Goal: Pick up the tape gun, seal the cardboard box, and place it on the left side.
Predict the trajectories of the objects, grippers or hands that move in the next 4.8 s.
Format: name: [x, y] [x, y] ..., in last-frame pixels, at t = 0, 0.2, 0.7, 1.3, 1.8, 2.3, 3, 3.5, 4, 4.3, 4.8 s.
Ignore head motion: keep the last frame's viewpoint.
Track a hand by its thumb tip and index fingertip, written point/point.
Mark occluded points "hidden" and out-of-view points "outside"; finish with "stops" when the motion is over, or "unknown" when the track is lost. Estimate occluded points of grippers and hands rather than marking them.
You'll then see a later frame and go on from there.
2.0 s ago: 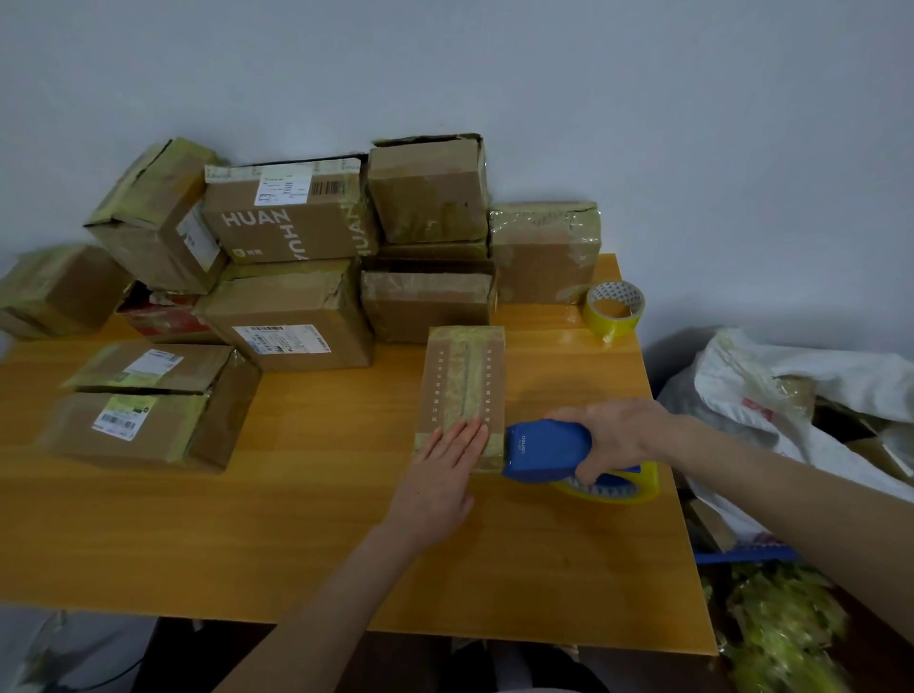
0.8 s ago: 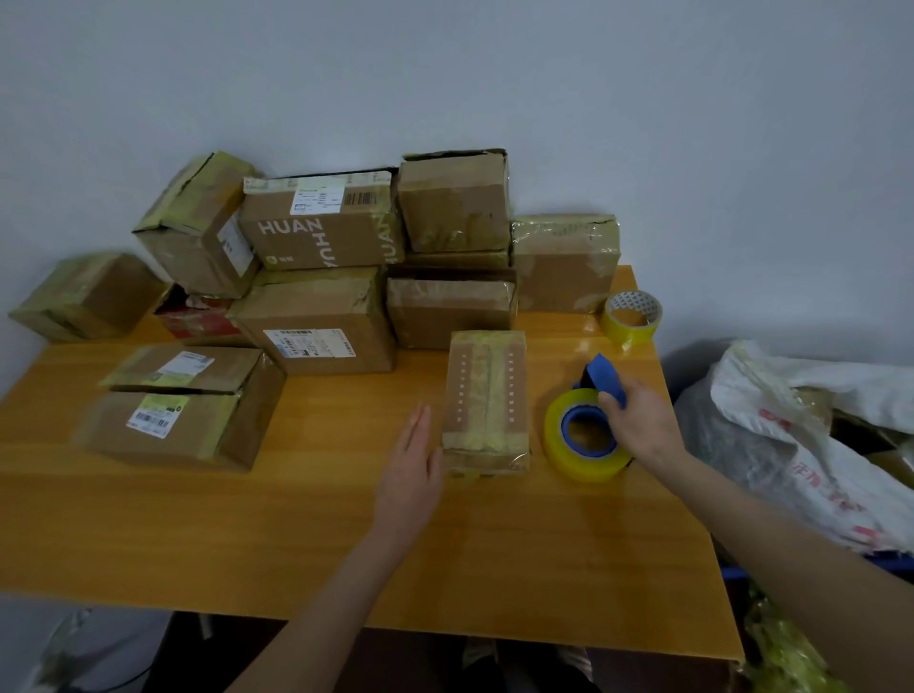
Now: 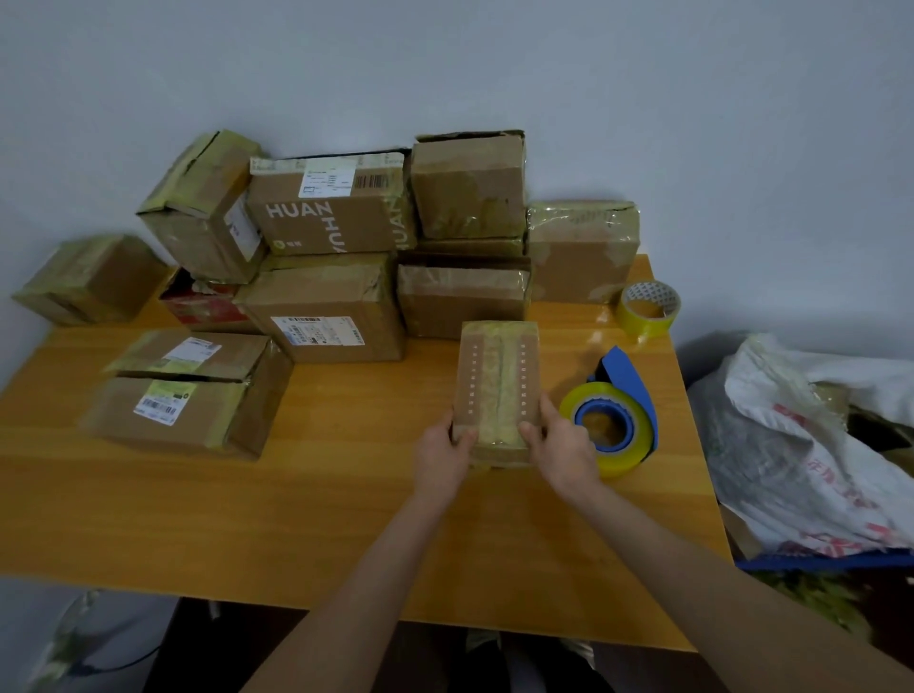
cardboard box with white dotted lines: [498, 393] [498, 394] [508, 393] [511, 387] [509, 389] [509, 393] [500, 399] [375, 421] [316, 431] [319, 420] [319, 420]
left hand: [471, 426]/[463, 407] [454, 422]/[447, 405] [472, 439]/[462, 413] [504, 452]/[462, 410] [494, 433]/[460, 400] [494, 419]/[468, 409] [476, 411]/[461, 406] [343, 419]/[323, 424] [337, 362]/[313, 342] [414, 218]/[396, 188] [444, 167]/[418, 143]
right hand: [524, 420]/[544, 386] [537, 416]/[546, 387] [533, 443]/[554, 386] [508, 452]/[538, 408] [519, 436]/[546, 389] [527, 422]/[540, 436] [508, 427]/[529, 426] [380, 451]/[396, 445] [381, 367]/[395, 334] [482, 178]/[527, 144] [523, 170]/[537, 162]

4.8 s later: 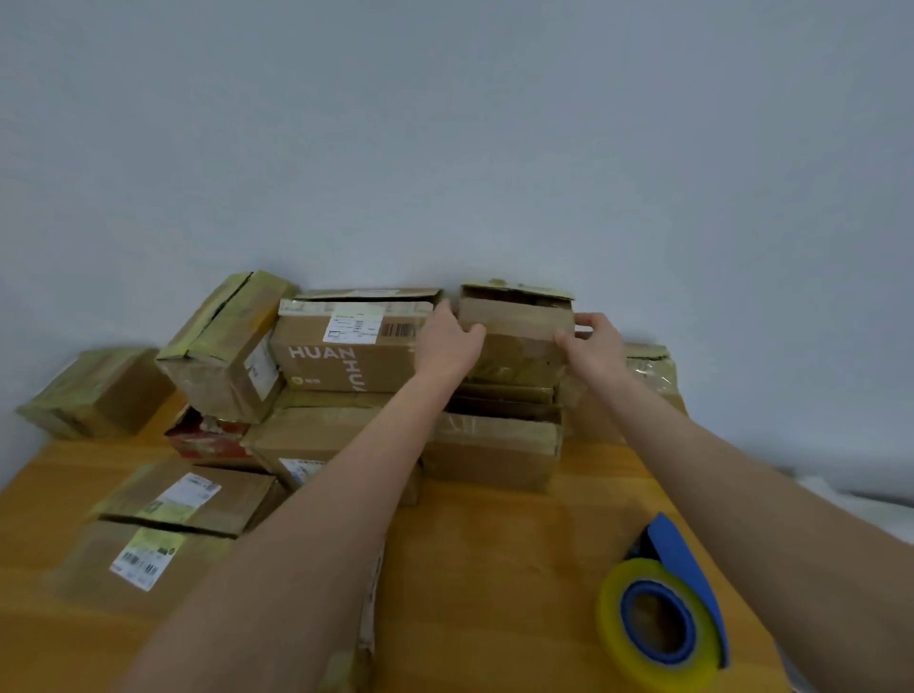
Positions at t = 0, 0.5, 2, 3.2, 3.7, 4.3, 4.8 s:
blue tape gun with yellow tape roll: [663, 610] [663, 610] [665, 618] [609, 620] [622, 635] [602, 634] [594, 631]
small plain cardboard box: [516, 336] [533, 476] [538, 651] [548, 690] [548, 690] [548, 690] [559, 686]
left hand: [478, 324]/[451, 297] [490, 456]/[449, 415] [501, 673]/[485, 582] [507, 604]/[507, 605] [459, 597]/[457, 620] [471, 613]/[471, 628] outside/[504, 606]
right hand: [558, 327]/[571, 317] [587, 483]/[610, 442] [665, 598]/[662, 597] [648, 678]/[605, 579] [651, 669]/[602, 588] [612, 665]/[570, 573] [591, 670]/[557, 565]

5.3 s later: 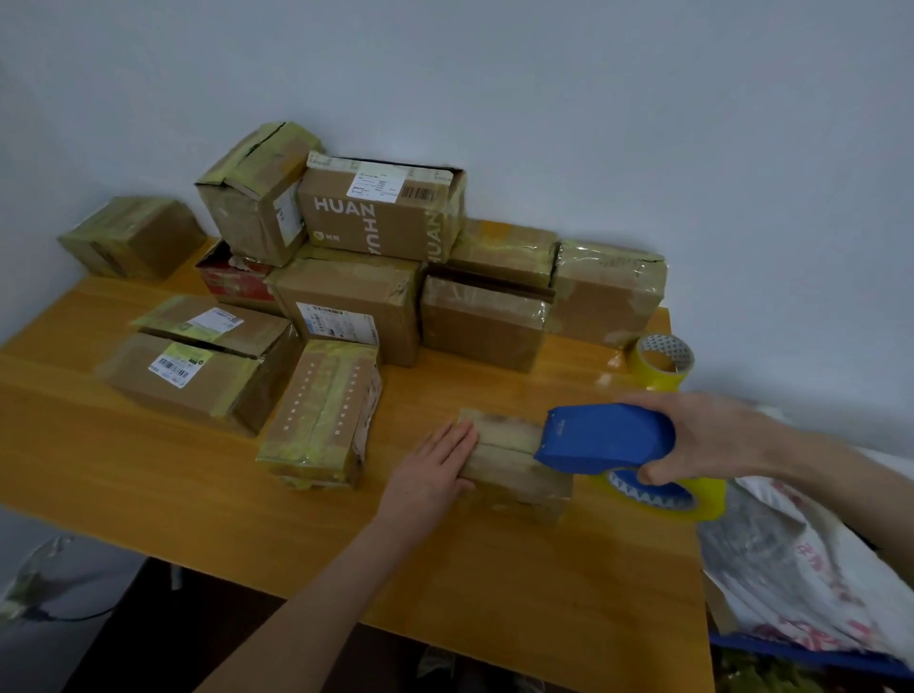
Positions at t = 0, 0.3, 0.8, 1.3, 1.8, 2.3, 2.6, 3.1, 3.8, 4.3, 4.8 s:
blue tape gun with yellow tape roll: [628, 456] [627, 467] [611, 472] [638, 494] [644, 500] [633, 506] [630, 504] [657, 464] [617, 447] [625, 430] [671, 423]
small plain cardboard box: [514, 463] [519, 461] [502, 457] [505, 456] [499, 453] [500, 454] [497, 456] [496, 449] [488, 431] [508, 429] [529, 440]
left hand: [467, 505]/[465, 445] [509, 492]/[505, 418] [493, 475]/[507, 422] [506, 491]/[517, 418] [532, 489]/[544, 428] [523, 503]/[547, 435] [521, 501]/[545, 438] [561, 481]/[514, 436] [513, 480]/[503, 406] [502, 482]/[526, 414] [552, 398]/[537, 371]
right hand: [633, 472]/[603, 414] [630, 499]/[614, 433] [617, 501]/[591, 419] [647, 523]/[622, 444] [652, 535]/[633, 443] [638, 527]/[609, 448] [626, 518]/[594, 457] [650, 471]/[649, 423] [605, 456]/[621, 403] [615, 448]/[633, 401] [697, 468]/[670, 403]

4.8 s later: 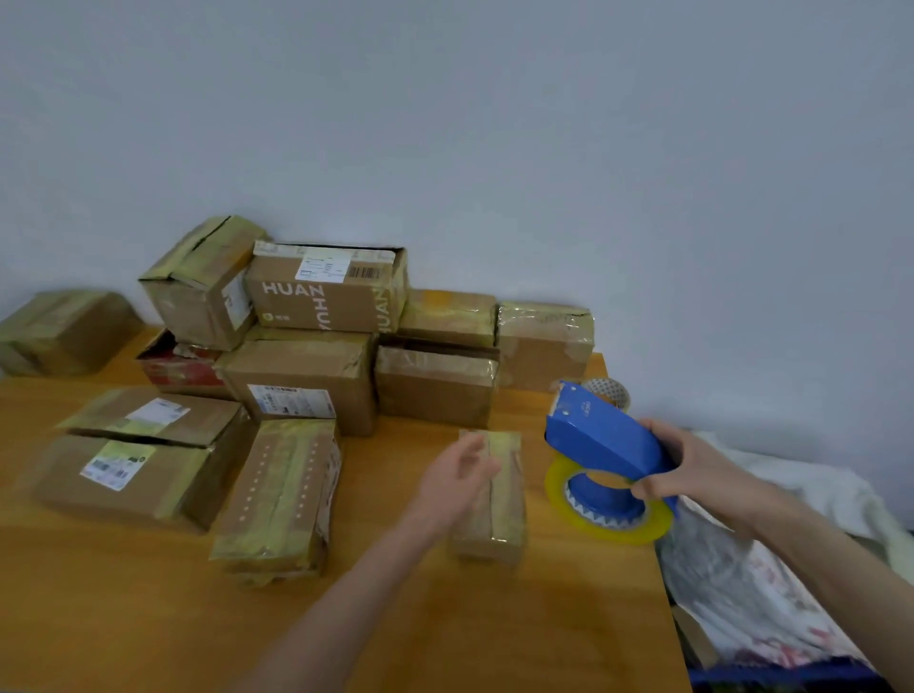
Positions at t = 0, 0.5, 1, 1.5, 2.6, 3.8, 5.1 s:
blue tape gun with yellow tape roll: [610, 463] [586, 494] [565, 505] [585, 538] [608, 540] [592, 549] [612, 557]
left hand: [504, 453]/[488, 428] [514, 470]/[518, 469] [486, 474]/[490, 478] [447, 507]/[445, 516] [432, 518]/[429, 534] [499, 562]/[506, 506] [498, 564]/[504, 509]
right hand: [636, 501]/[607, 444] [624, 543]/[589, 476] [585, 547]/[559, 463] [601, 565]/[570, 494] [614, 572]/[584, 489] [586, 576]/[566, 492] [587, 567]/[572, 522]

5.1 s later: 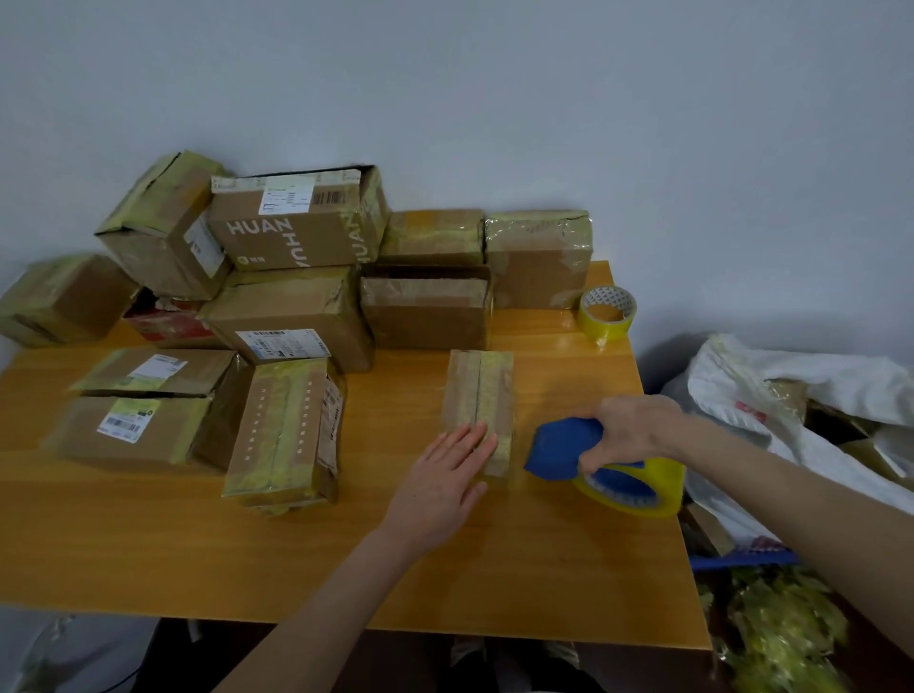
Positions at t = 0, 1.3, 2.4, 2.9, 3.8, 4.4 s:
blue tape gun with yellow tape roll: [603, 463] [555, 423] stops
small plain cardboard box: [478, 413] [474, 407] [463, 403] [457, 398] [438, 405] [460, 408]
left hand: [489, 479]/[495, 427] [466, 428]/[432, 396] [440, 439]/[425, 415] [458, 451]/[438, 408] [454, 414]/[422, 377] [424, 393]/[448, 356]
right hand: [580, 474]/[569, 433] [470, 435]/[501, 414] [485, 441]/[506, 393] [463, 443]/[487, 401] [443, 466]/[448, 423] [562, 430]/[608, 409]

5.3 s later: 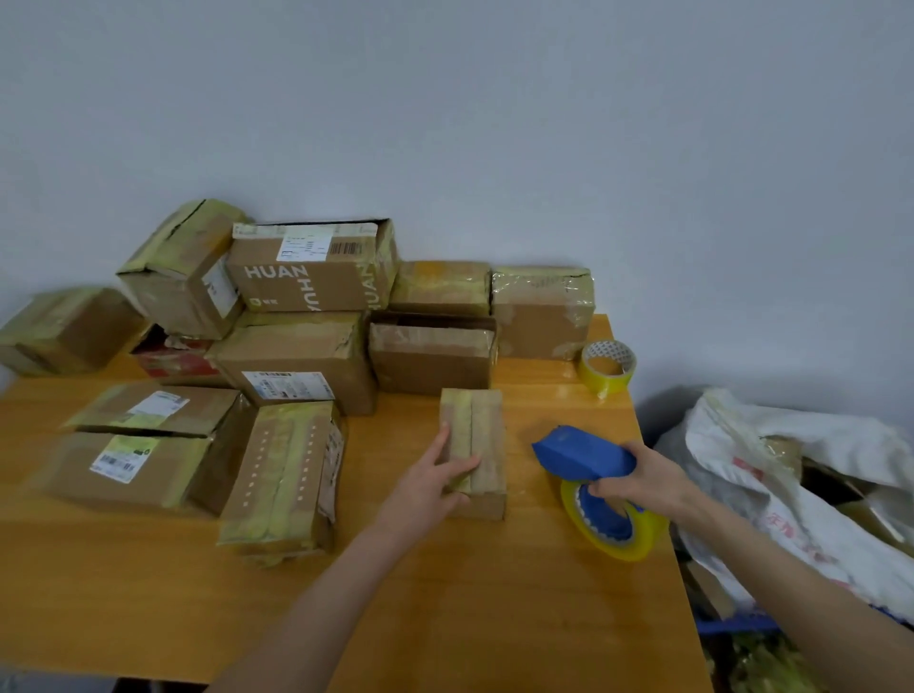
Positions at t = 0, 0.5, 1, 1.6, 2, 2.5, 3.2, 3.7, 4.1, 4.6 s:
blue tape gun with yellow tape roll: [597, 489] [608, 452] [567, 471] [548, 487] [600, 517] [591, 516] [584, 519] [603, 518] [625, 520] [592, 520]
left hand: [466, 497]/[484, 451] [491, 397]/[500, 409] [481, 430]/[504, 444] [466, 449]/[464, 456] [422, 471]/[418, 481] [431, 481]/[426, 492] [448, 487]/[452, 466] [492, 520]/[503, 467] stops
right hand: [583, 487]/[602, 459] [639, 484]/[608, 420] [611, 509]/[573, 434] [581, 514]/[547, 437] [630, 546]/[592, 475] [617, 549]/[580, 474] [591, 552]/[571, 472] [612, 550]/[587, 474] [636, 552]/[605, 478] [586, 539]/[566, 493]

